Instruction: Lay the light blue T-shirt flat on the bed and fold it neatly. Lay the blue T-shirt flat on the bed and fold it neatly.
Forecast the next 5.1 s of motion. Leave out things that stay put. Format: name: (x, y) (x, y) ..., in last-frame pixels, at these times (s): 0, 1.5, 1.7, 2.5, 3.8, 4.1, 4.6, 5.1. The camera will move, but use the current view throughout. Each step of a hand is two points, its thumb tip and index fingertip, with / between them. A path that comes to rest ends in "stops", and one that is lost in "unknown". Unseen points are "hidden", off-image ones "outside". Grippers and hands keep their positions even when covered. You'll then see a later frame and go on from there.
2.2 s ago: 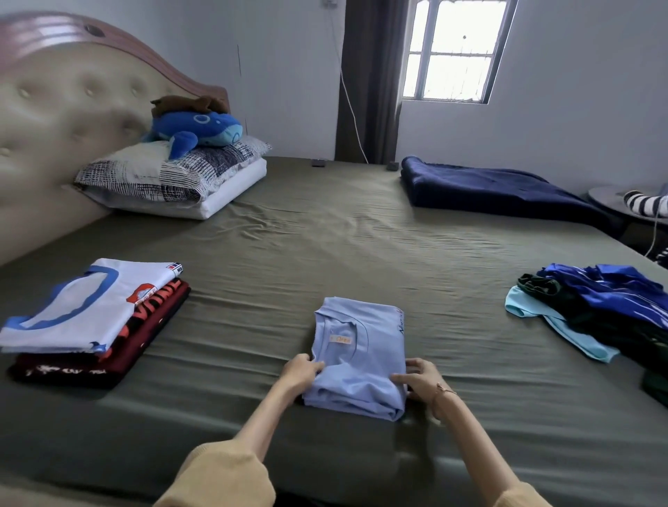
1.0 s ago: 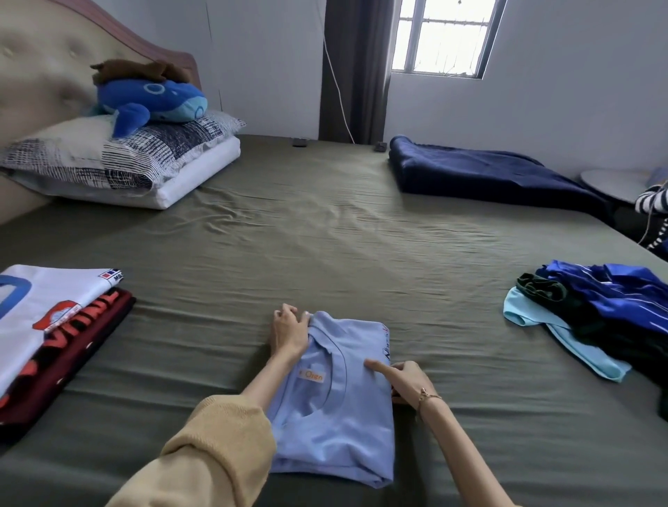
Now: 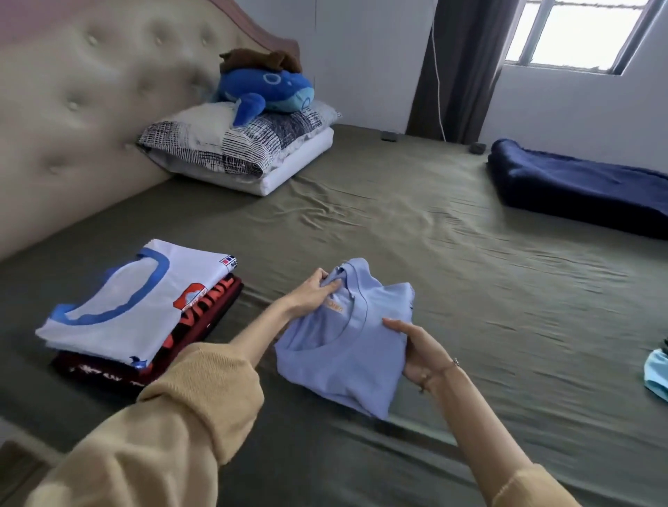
folded light blue T-shirt: (349, 337) (241, 248) (241, 252) (244, 235) stops
left hand: (342, 278)/(333, 288) (203, 249)/(204, 255) (203, 254)/(197, 254) (318, 276)/(318, 273) outside outside outside outside
right hand: (379, 320)/(362, 315) (243, 253)/(248, 255) (242, 258)/(260, 263) (370, 297)/(372, 295) outside outside outside outside

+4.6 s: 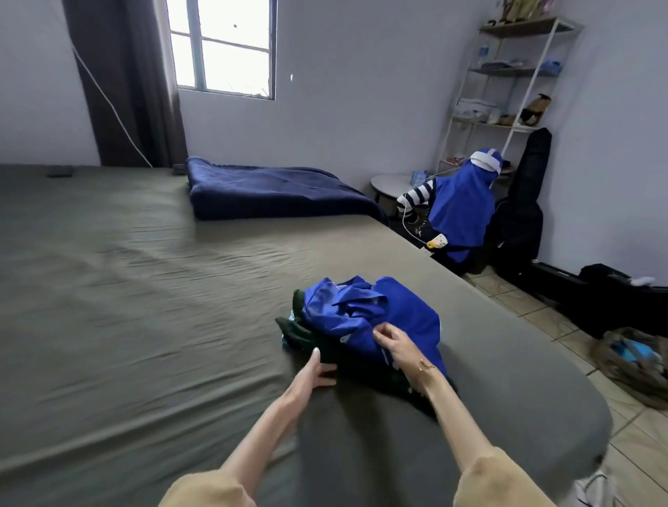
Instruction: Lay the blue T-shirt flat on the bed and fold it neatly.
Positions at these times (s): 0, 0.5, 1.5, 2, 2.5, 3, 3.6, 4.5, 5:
royal blue sports T-shirt: (371, 314) (344, 338) (130, 388) (94, 453) (64, 479) outside outside outside (77, 478)
turquoise shirt: (329, 339) (329, 339) (329, 339) (329, 339) (329, 339) (293, 378) (374, 314) (419, 396) outside
dark green garment: (350, 361) (350, 361) (350, 361) (350, 361) (350, 361) (350, 361) (438, 360) (449, 396) (449, 396)
left hand: (321, 342)/(341, 366) (308, 380)/(311, 375) outside outside outside/(56, 490) (240, 374)/(202, 372) (378, 303)/(369, 296) (263, 405)/(274, 397) outside
right hand: (371, 330)/(370, 339) (328, 400)/(345, 367) (102, 431)/(112, 403) outside/(98, 482) outside/(116, 491) (290, 378)/(351, 356) (374, 303)/(386, 293) (335, 389)/(331, 365) outside

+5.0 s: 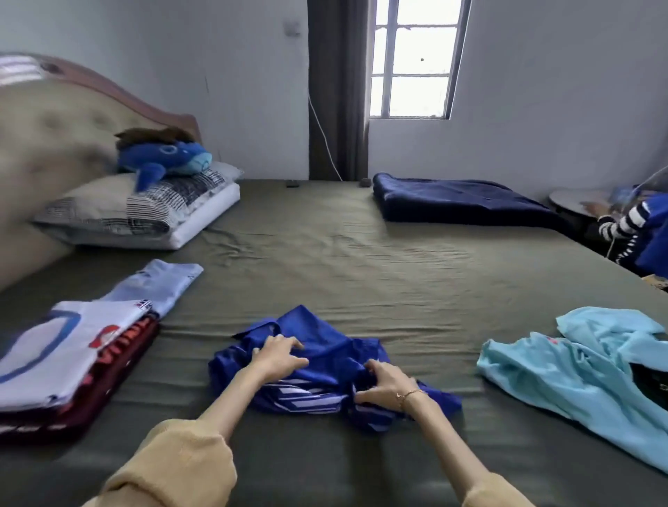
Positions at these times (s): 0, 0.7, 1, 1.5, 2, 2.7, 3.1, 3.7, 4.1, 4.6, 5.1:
royal blue sports T-shirt: (324, 371) (320, 363) (308, 360) (322, 320) (325, 316) (319, 302) (311, 256) (323, 289) (327, 354) (321, 361) (320, 355)
left hand: (305, 360)/(303, 347) (274, 328)/(270, 336) (278, 292)/(270, 310) (252, 290)/(264, 277) (230, 265)/(230, 261) (192, 246)/(194, 246) (200, 191)/(187, 164) (193, 231)/(198, 234) (238, 399)/(244, 388) (202, 408)/(211, 402) (209, 378)/(219, 373)
right hand: (355, 394)/(363, 374) (323, 355)/(326, 354) (281, 353)/(294, 323) (349, 278)/(343, 280) (382, 284)/(383, 275) (404, 252)/(392, 247) (410, 210)/(404, 200) (420, 250)/(421, 250) (420, 392)/(420, 400) (405, 402)/(408, 381) (399, 366)/(399, 362)

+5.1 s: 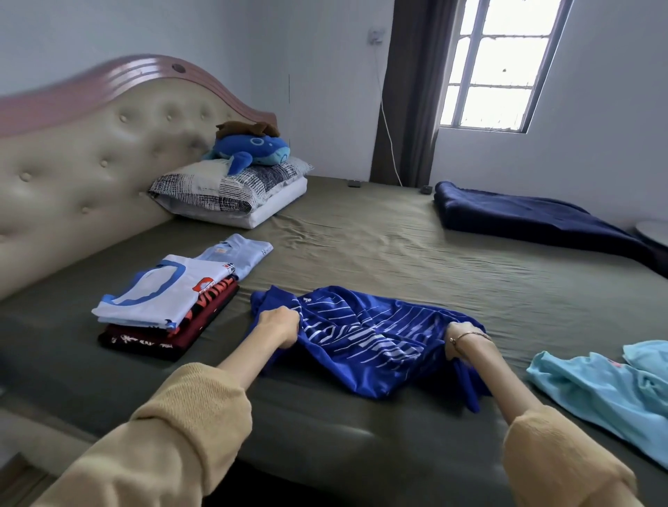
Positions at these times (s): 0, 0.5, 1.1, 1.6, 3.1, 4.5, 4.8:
royal blue sports T-shirt: (371, 340) (370, 315) (356, 209) (377, 262) (389, 305) (394, 306) (388, 310)
left hand: (287, 329)/(293, 329) (290, 258)/(298, 257) (309, 151)/(308, 166) (317, 183)/(313, 191) (302, 303)/(296, 291) (340, 334)/(353, 336) (361, 323)/(356, 331)
right hand: (452, 353)/(452, 351) (442, 281)/(441, 281) (448, 156)/(445, 174) (482, 209)/(496, 196) (473, 358)/(504, 351) (527, 374)/(533, 374) (508, 358)/(513, 351)

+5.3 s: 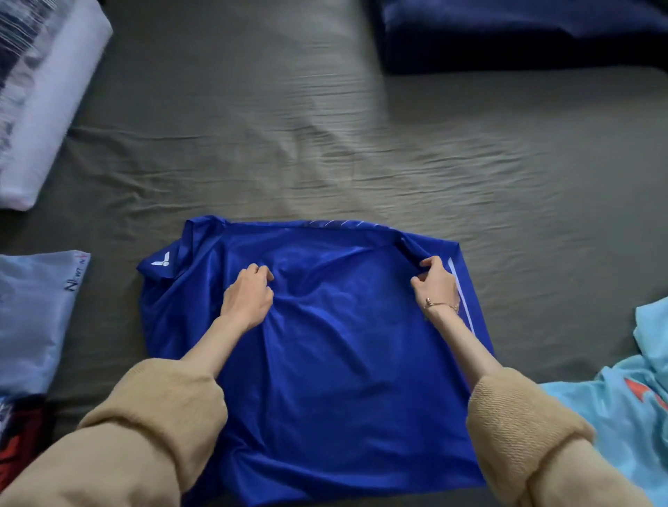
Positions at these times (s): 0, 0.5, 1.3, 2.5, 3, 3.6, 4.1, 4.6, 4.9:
royal blue sports T-shirt: (334, 361) (339, 321) (348, 275) (289, 270) (272, 265) (268, 268) (262, 266) (274, 259) (291, 269)
left hand: (262, 281)/(268, 274) (284, 234)/(280, 227) (293, 185)/(283, 196) (189, 229)/(183, 239) (177, 223)/(184, 225) (174, 223)/(186, 226) (173, 225)/(185, 228) (164, 223)/(172, 227) (173, 275)/(161, 275)
right hand: (421, 278)/(423, 264) (429, 235)/(438, 225) (446, 175)/(456, 186) (220, 203)/(227, 196) (226, 190)/(236, 188) (192, 207)/(189, 193) (192, 175)/(190, 166) (179, 238)/(178, 238) (170, 310)/(179, 308)

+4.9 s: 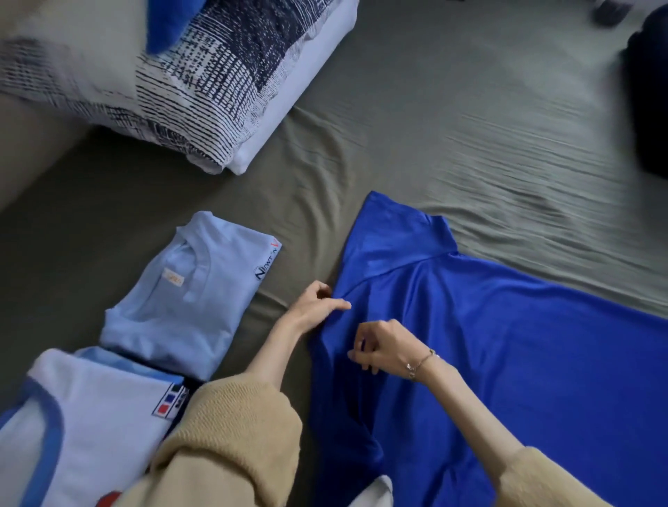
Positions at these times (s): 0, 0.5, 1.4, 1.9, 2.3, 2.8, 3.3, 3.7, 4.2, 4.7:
royal blue sports T-shirt: (491, 366) (508, 414) (542, 481) (553, 495) outside outside (540, 498) (537, 496) (480, 458) (426, 397)
left hand: (350, 305)/(336, 298) (318, 286)/(308, 274) (319, 505)/(323, 500) outside outside outside outside (248, 479)/(246, 477) (288, 412)/(293, 410) (288, 340)/(268, 333)
right hand: (348, 352)/(360, 355) (329, 427)/(351, 410) outside outside outside outside outside outside (338, 406)/(331, 396) (354, 272)/(349, 263)

